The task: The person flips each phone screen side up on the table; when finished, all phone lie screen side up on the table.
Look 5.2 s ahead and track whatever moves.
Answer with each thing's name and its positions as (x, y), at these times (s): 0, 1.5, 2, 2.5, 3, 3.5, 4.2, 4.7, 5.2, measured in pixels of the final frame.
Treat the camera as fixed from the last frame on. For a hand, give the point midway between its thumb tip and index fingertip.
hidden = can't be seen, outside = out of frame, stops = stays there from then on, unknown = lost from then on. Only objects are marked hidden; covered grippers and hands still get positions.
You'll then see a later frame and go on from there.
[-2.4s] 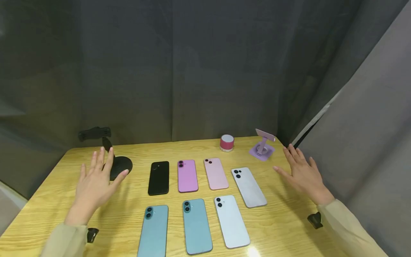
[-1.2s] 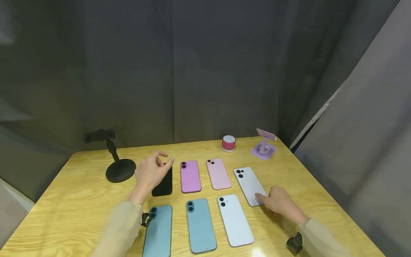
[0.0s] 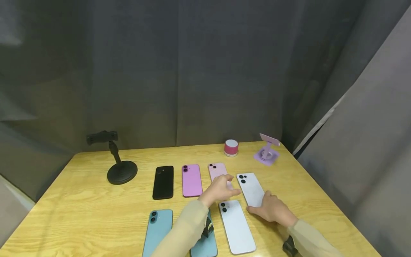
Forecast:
silver-white phone: (252, 190) (253, 193) (254, 193) (255, 194) (257, 193) (259, 196) stops
left hand: (242, 182) (249, 182) (252, 183) (257, 182) (259, 181) (257, 173) (255, 176) (252, 179) (253, 183)

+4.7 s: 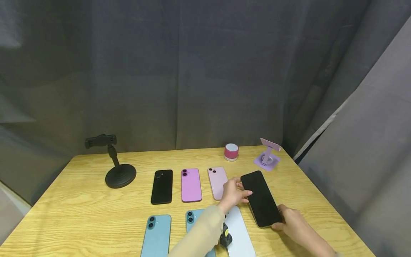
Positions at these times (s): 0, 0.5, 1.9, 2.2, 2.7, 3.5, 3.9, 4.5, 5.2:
left hand: (252, 184) (253, 188) (253, 199) (252, 200) (252, 200) (247, 196) (232, 207) (231, 212) (231, 211)
right hand: (277, 216) (276, 218) (273, 214) (273, 213) (273, 213) (278, 217) (269, 238) (254, 245) (257, 244)

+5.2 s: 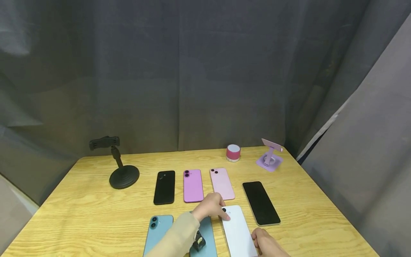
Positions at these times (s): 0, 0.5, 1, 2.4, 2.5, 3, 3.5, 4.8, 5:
left hand: (232, 212) (233, 211) (235, 210) (240, 200) (240, 201) (237, 206) (234, 203) (232, 206) (231, 207)

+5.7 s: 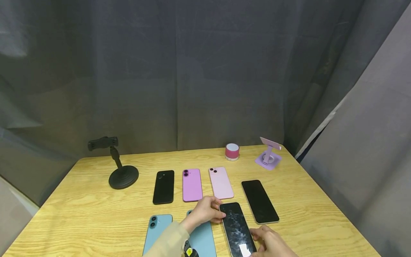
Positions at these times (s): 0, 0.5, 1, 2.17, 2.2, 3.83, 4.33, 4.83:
left hand: (230, 208) (231, 209) (230, 209) (227, 211) (227, 211) (205, 215) (201, 216) (201, 214)

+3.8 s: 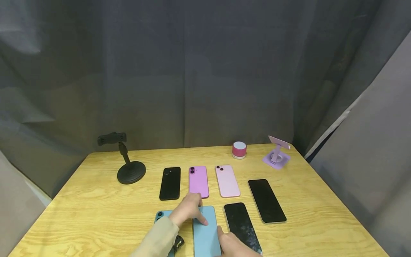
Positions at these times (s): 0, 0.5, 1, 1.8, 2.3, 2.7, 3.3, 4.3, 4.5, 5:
left hand: (211, 212) (207, 214) (207, 211) (208, 204) (210, 207) (206, 208) (202, 210) (199, 208) (200, 208) (200, 213)

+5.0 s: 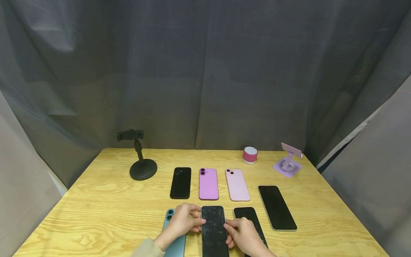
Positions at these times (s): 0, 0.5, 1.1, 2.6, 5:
left hand: (210, 213) (209, 215) (211, 221) (211, 221) (177, 215)
right hand: (228, 222) (229, 221) (230, 223) (229, 221) (192, 239)

